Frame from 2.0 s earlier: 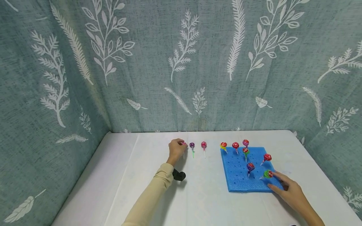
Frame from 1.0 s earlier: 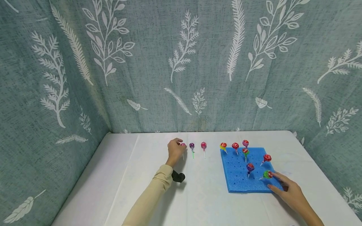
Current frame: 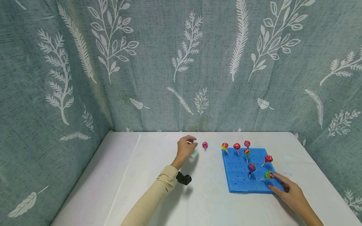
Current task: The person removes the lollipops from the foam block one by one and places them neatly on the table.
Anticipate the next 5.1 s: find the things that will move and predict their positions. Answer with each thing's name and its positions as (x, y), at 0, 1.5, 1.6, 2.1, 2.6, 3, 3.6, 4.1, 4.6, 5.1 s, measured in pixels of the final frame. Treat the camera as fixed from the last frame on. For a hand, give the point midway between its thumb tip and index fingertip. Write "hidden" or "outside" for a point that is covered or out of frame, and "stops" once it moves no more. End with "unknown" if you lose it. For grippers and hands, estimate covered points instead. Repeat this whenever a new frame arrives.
left hand: (192, 141) (211, 143) (211, 143) (215, 142) (221, 142) (222, 144) (223, 145) (223, 144) (223, 141) (217, 141)

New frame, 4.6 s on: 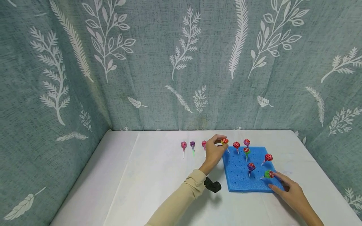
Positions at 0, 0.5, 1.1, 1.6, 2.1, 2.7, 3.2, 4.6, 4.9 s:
yellow lollipop: (225, 142) (219, 142) (211, 143) (205, 141) (198, 138) (193, 138) (190, 138) (177, 141) (175, 142)
left hand: (222, 140) (216, 140) (208, 141) (203, 140) (196, 136) (191, 136) (188, 136) (174, 139) (173, 139)

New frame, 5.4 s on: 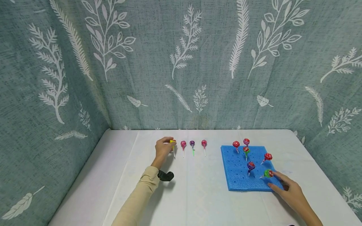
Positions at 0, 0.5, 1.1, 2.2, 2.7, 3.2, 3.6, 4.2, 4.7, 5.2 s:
left hand: (170, 140) (169, 141) (171, 142) (169, 141) (171, 137) (177, 137) (180, 137) (186, 137) (190, 136) (196, 136)

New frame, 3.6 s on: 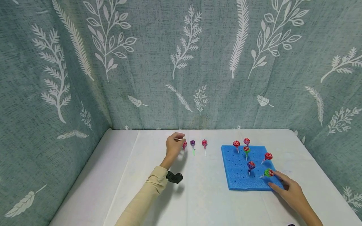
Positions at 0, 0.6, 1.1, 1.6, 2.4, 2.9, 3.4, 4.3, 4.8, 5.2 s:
red lollipop: (236, 144) (236, 144) (236, 144) (236, 144) (236, 144) (236, 144) (236, 144) (238, 144) (236, 135) (233, 135)
left hand: (180, 137) (187, 136) (191, 136) (197, 136) (212, 137) (223, 138) (232, 143) (235, 143) (233, 135) (230, 134)

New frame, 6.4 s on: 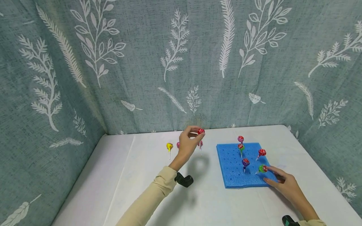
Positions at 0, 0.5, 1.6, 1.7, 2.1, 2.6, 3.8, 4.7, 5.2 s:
red lollipop: (201, 132) (190, 133) (166, 137) (165, 137) (161, 140) (158, 142) (159, 147) stops
left hand: (198, 131) (187, 131) (163, 135) (163, 136) (159, 138) (157, 141) (156, 140) (175, 137) (189, 140)

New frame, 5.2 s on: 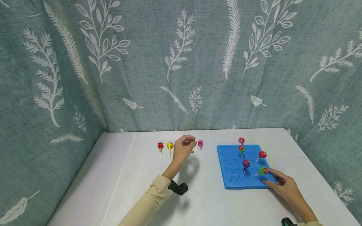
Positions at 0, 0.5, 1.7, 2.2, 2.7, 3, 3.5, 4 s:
large purple lollipop: (246, 164) (246, 164) (246, 164) (245, 165) (247, 166) (242, 159) (233, 154) (223, 155)
left hand: (191, 140) (206, 144) (245, 162) (243, 163) (245, 163) (241, 156) (234, 152) (224, 152)

